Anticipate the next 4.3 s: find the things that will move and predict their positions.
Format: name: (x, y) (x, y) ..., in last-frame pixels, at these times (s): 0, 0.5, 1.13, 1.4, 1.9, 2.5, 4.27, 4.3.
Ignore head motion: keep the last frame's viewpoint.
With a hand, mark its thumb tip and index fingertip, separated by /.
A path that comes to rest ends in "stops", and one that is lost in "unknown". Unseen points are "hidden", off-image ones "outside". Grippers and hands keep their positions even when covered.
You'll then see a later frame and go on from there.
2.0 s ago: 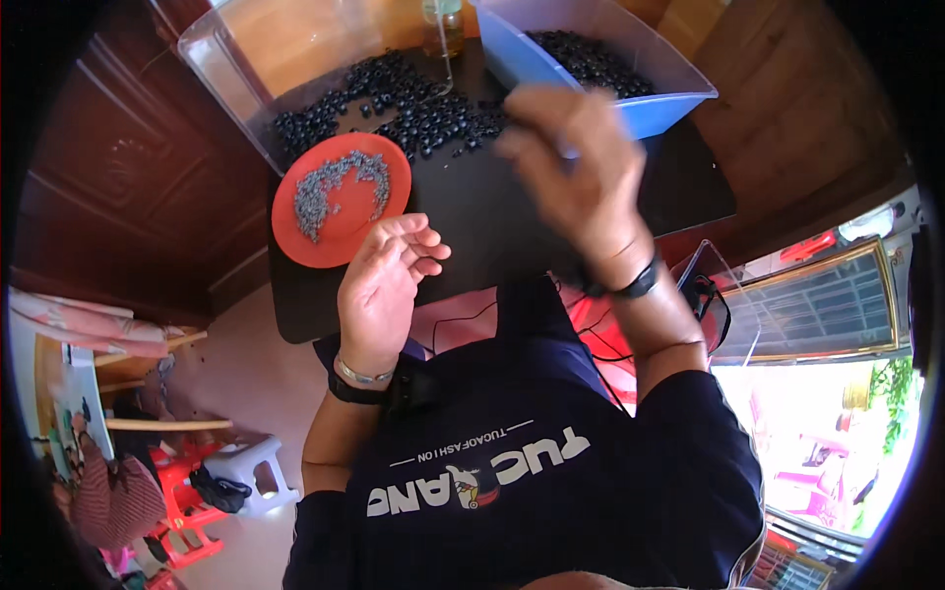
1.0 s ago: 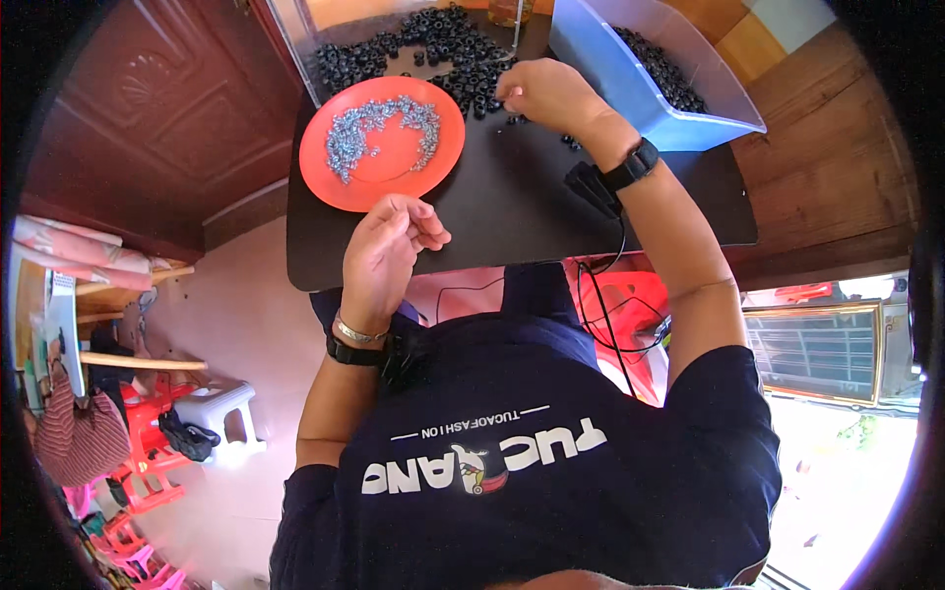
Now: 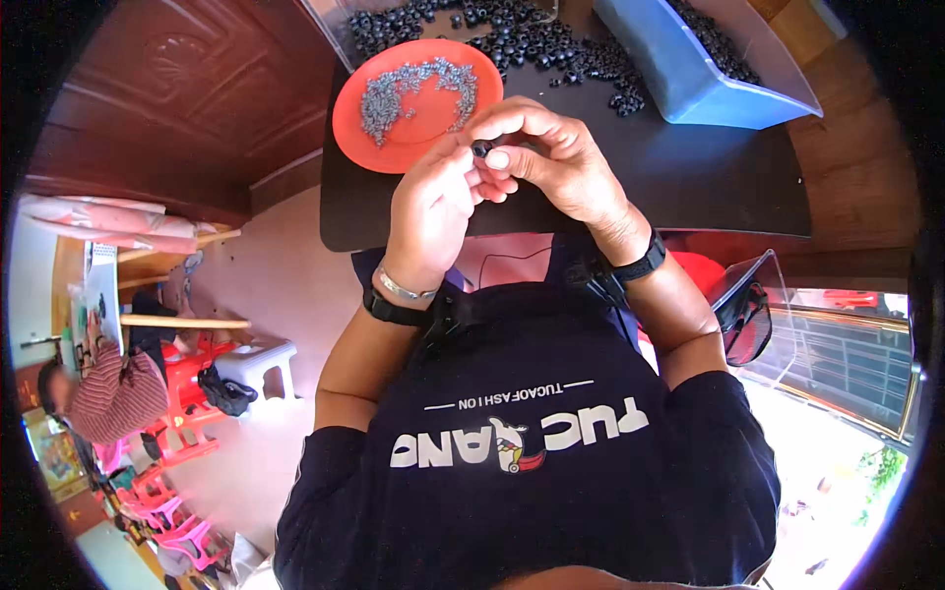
black plastic cap: (481, 147) (470, 163) (462, 164) (466, 173) (464, 170) (463, 174) (461, 189) (462, 188)
left hand: (451, 151)/(485, 148) (443, 159)/(460, 162) (436, 159)/(468, 152) (443, 163)/(461, 162) (438, 168)/(465, 162) (440, 166)/(457, 165) (441, 189)/(466, 183) (444, 189)/(467, 184)
right hand: (494, 155)/(478, 138) (481, 180)/(469, 153) (471, 187)/(456, 154) (471, 193)/(457, 157) (469, 193)/(458, 160) (476, 189)/(465, 159) (477, 211)/(473, 171) (477, 210)/(472, 172)

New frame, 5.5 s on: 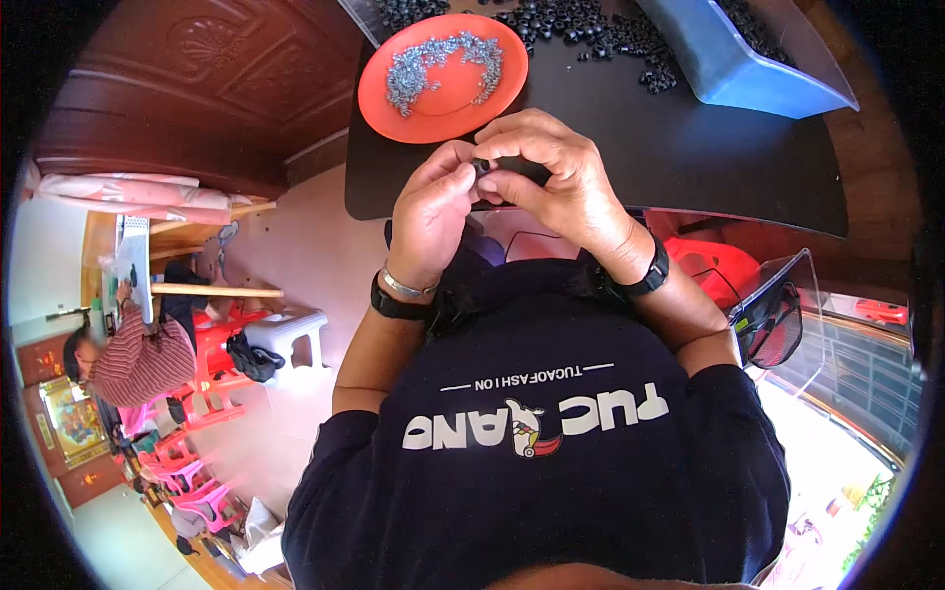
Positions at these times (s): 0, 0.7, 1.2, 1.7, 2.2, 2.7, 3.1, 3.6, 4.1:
black plastic cap: (481, 167) (478, 161) (479, 161) (476, 166) (413, 140) (421, 142) stops
left hand: (461, 163)/(488, 160) (460, 160)/(480, 154) (462, 161)/(487, 155) (459, 158)/(481, 159) (395, 143)/(422, 143) (405, 142)/(429, 146) stops
right hand: (492, 181)/(481, 153) (487, 176)/(477, 149) (485, 175)/(480, 148) (487, 182)/(475, 152) (449, 73)/(445, 63) (488, 59)/(482, 56) (464, 60)/(458, 55) (444, 82)/(445, 74) (459, 77)/(449, 76)

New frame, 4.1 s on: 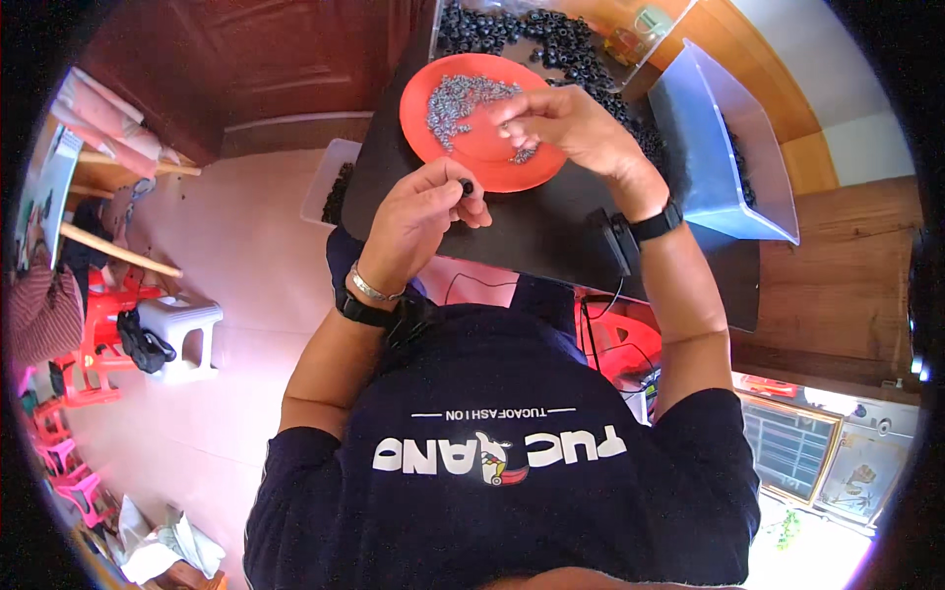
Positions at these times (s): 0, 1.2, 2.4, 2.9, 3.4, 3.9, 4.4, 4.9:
black plastic cap: (467, 187) (525, 177) (530, 188) (535, 195) (470, 183) (469, 192) (539, 196) (530, 189)
small silver metal part: (498, 127) (540, 177) (530, 188) (536, 195) (470, 183) (469, 192) (539, 196) (530, 189)
black plastic insert: hidden hidden hidden hidden hidden hidden (591, 160) (563, 166)
left hand: (454, 183)/(472, 189) (506, 171)/(522, 187) (507, 172)/(532, 176) (512, 182)/(540, 184) (453, 183)/(480, 187) (453, 191)/(478, 195) (520, 188)/(546, 199) (513, 181)/(529, 195)
right hand: (510, 132)/(497, 125) (554, 186)/(544, 168) (533, 203)/(542, 177) (534, 210)/(536, 182) (616, 148)/(611, 134) (598, 145)/(593, 136) (606, 162)/(585, 145) (580, 165)/(558, 149)

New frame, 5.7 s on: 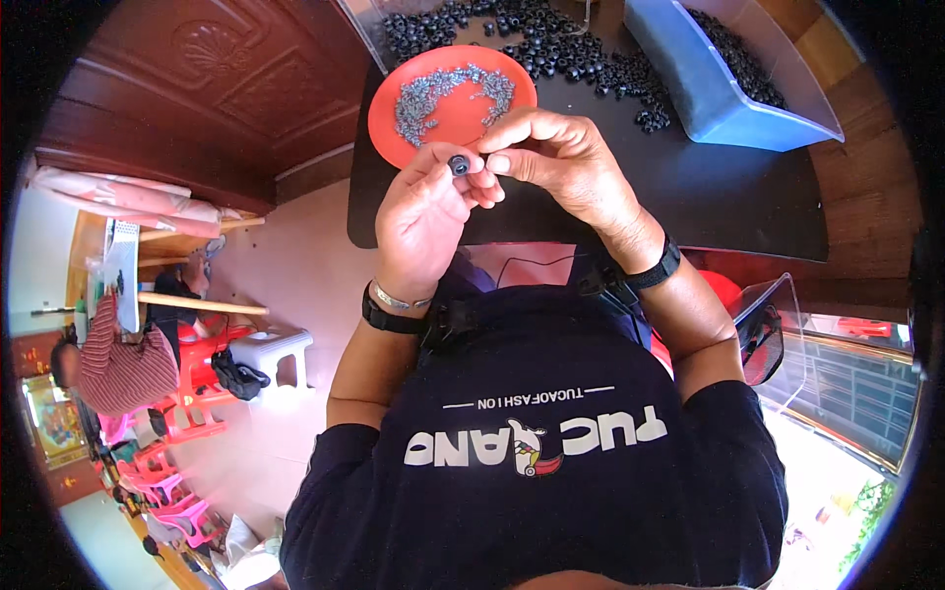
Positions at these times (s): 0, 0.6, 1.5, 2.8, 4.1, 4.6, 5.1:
black plastic cap: (459, 165) (459, 162) (485, 172) (486, 191) (497, 179) stops
small silver metal part: (459, 167) (460, 163) (485, 173) hidden hidden hidden hidden
black plastic insert: (486, 158) (518, 139) (510, 153) (493, 181) (503, 175) stops
left hand: (427, 164)/(470, 162) (431, 164)/(470, 164) (453, 169)/(493, 168) (463, 186)/(493, 194) (479, 175)/(510, 155) (483, 169)/(504, 169) (479, 175)/(507, 171)
right hand: (496, 165)/(477, 148) (530, 142)/(509, 128) (526, 149)/(502, 138) (508, 186)/(484, 171) (513, 193)/(490, 161) (521, 190)/(501, 153) (518, 193)/(503, 160)

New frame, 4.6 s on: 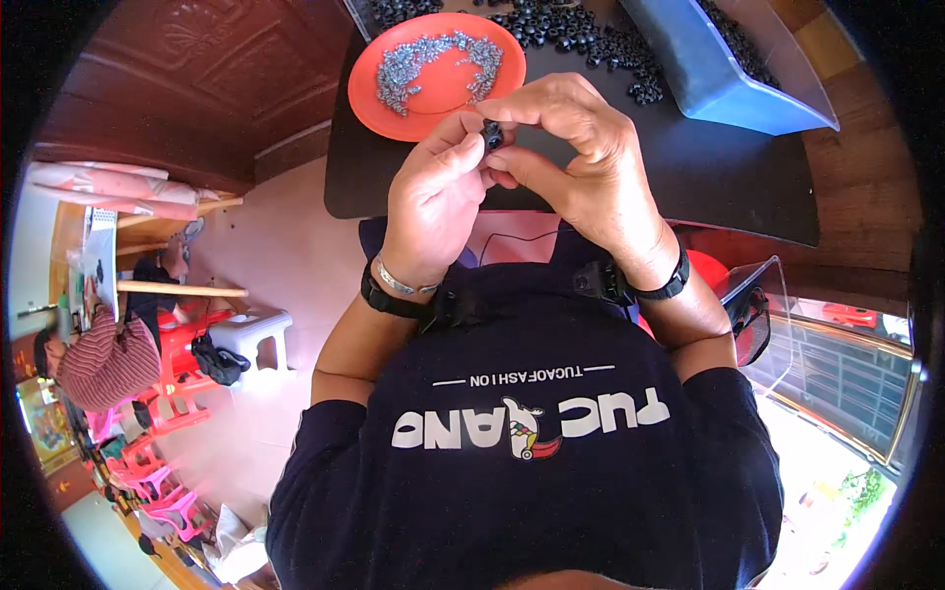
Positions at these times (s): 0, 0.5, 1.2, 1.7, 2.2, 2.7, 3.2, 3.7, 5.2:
black plastic cap: (490, 137) (488, 140) (490, 132) (493, 130) (483, 143) (491, 150) (486, 141) (488, 147) (678, 42)
left hand: (470, 130)/(492, 131) (465, 135)/(495, 133) (471, 124)/(499, 123) (467, 122)/(499, 115) (453, 135)/(487, 131) (468, 137)/(491, 146) (458, 133)/(490, 138) (459, 133)/(498, 130) (434, 128)/(480, 133)
right hand: (510, 153)/(490, 112) (507, 156)/(492, 120) (507, 143)/(494, 108) (502, 138)/(489, 106) (484, 164)/(487, 123) (491, 164)/(500, 134) (482, 169)/(483, 116) (490, 166)/(491, 131) (673, 56)/(691, 40)

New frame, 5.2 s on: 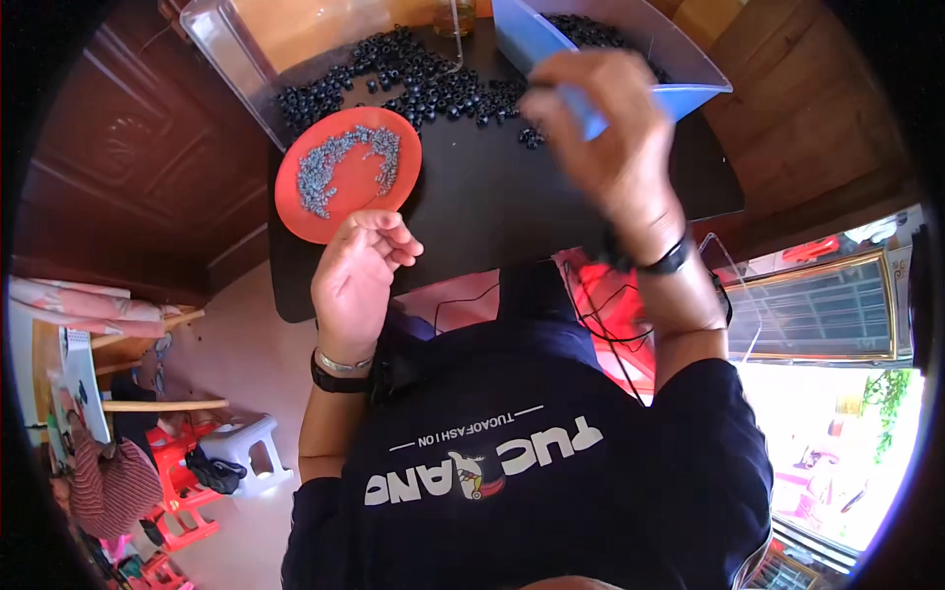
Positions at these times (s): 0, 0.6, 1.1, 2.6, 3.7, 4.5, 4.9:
black plastic cap: hidden (477, 110) (431, 147) (399, 230) hidden (349, 239) (337, 189)
left hand: (350, 230)/(390, 224) (338, 241)/(368, 240) (359, 228)/(395, 220) (373, 229)/(403, 215) (333, 253)/(358, 243) (333, 244)/(353, 238) (321, 195)/(339, 186)
right hand: (537, 102)/(548, 82) (489, 108)/(484, 108) (439, 153)/(426, 139) (410, 240)/(398, 219) (393, 163)/(389, 153) (369, 154)/(367, 155) (362, 149)/(358, 151)

